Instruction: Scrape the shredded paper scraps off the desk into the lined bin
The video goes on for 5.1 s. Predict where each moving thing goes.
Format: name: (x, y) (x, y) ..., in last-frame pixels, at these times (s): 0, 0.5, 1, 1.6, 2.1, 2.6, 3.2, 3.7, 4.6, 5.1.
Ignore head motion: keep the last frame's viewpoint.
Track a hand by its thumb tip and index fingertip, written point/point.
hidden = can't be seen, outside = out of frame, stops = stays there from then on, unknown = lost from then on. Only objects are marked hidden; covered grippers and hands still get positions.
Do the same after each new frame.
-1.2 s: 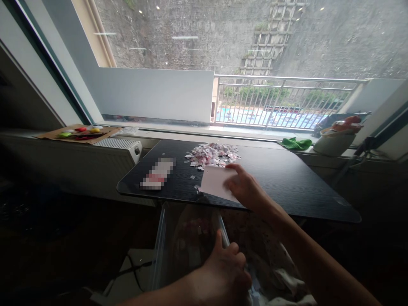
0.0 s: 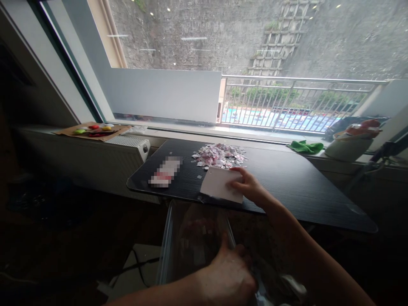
white plastic scraper card: (221, 184) (228, 190) (254, 178) (264, 183) stops
right hand: (229, 185)/(227, 172) (238, 187)/(236, 173) (260, 178)/(264, 170) (229, 187)/(223, 185) (224, 189)/(219, 188) (224, 190)/(221, 191) (228, 190)/(226, 193) (229, 180)/(225, 179) (217, 179)/(211, 180) (226, 174)/(223, 174)

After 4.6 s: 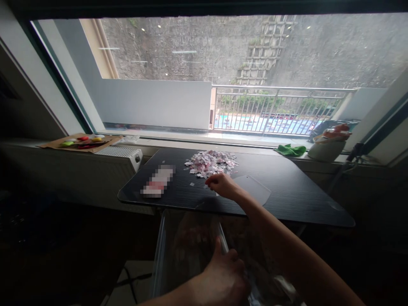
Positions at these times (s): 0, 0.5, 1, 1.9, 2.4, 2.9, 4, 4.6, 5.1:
white plastic scraper card: (252, 189) (252, 189) (252, 186) (253, 193) (248, 192) (252, 198) (250, 195) (258, 183) (243, 182)
left hand: (244, 295)/(239, 289) (244, 296)/(238, 291) (241, 295)/(235, 292) (240, 294)/(234, 293) stops
right hand: (210, 186)/(204, 187) (218, 181)/(215, 181) (252, 196)/(261, 181) (259, 186)/(258, 181) (252, 185)/(251, 180) (253, 188)/(251, 185) (257, 187)/(253, 180) (263, 179)/(262, 171) (248, 181)/(249, 183)

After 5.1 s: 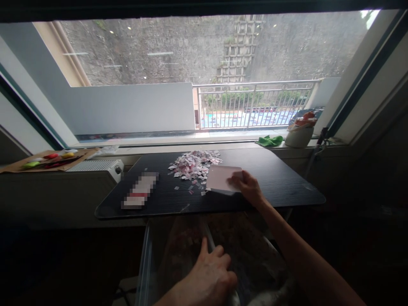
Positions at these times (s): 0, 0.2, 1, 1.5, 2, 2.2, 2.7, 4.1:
white plastic scraper card: (223, 178) (224, 180) (227, 179) (227, 180) (229, 180) (232, 183) (232, 190) (225, 188)
right hand: (231, 177)/(233, 178) (231, 177)/(233, 178) (236, 179)/(236, 177) (237, 178)/(236, 175) (241, 178)/(238, 176) (244, 179)/(241, 177) (243, 182)/(239, 182) (233, 185)/(232, 181)

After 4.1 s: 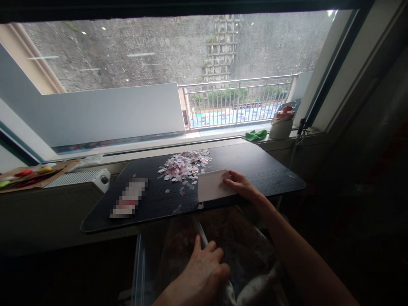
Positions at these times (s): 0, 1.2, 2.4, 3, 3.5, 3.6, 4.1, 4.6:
white plastic scraper card: (215, 185) (217, 183) (185, 179) (206, 184) (209, 191) (207, 193) (199, 192) (199, 193)
left hand: (225, 280)/(221, 280) (227, 278)/(222, 281) (231, 267)/(239, 265) (234, 273)/(234, 274) (233, 276)/(231, 277) (233, 276)/(230, 277) stops
right hand: (222, 181)/(221, 178) (223, 179)/(222, 176) (191, 177)/(194, 176) (213, 179)/(214, 179) (215, 185)/(215, 183) (214, 187)/(214, 185) (207, 186)/(208, 185) (206, 187)/(207, 185)

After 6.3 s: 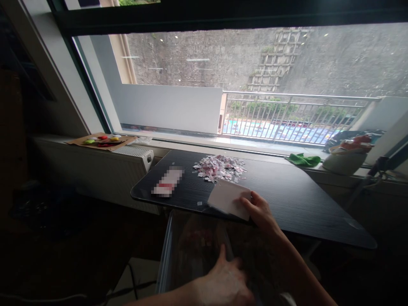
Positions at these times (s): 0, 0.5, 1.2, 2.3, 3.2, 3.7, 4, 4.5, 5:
white plastic scraper card: (228, 199) (219, 200) (246, 189) (262, 196) (265, 201) (263, 205) (263, 206) (255, 202) (266, 201)
left hand: outside outside/(243, 305) outside/(240, 304) outside/(237, 303) stops
right hand: (238, 197)/(238, 195) (227, 198)/(227, 197) (256, 189)/(256, 188) (274, 196)/(273, 195) (278, 199)/(273, 197) (276, 200)/(271, 199) (276, 200)/(272, 198) (267, 198)/(263, 198) (274, 194)/(271, 195)

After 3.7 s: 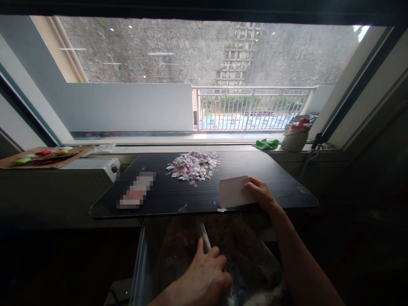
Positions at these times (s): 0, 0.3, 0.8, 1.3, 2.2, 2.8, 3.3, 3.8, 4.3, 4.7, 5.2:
white plastic scraper card: (235, 192) (236, 192) (229, 190) (237, 188) (204, 184) (213, 176) (211, 179) (207, 182) stops
left hand: (226, 287)/(221, 291) (226, 287)/(221, 291) (226, 287)/(222, 289) (227, 288)/(222, 290) (231, 288)/(226, 286) (232, 287)/(230, 285) (232, 286)/(228, 286) (233, 287)/(228, 286) (232, 286)/(227, 287) stops
right hand: (245, 185)/(241, 184) (245, 185)/(242, 184) (237, 185)/(235, 185) (243, 180)/(241, 181) (212, 179)/(212, 177) (221, 177)/(222, 175) (220, 178)/(221, 176) (216, 181)/(217, 178) stops

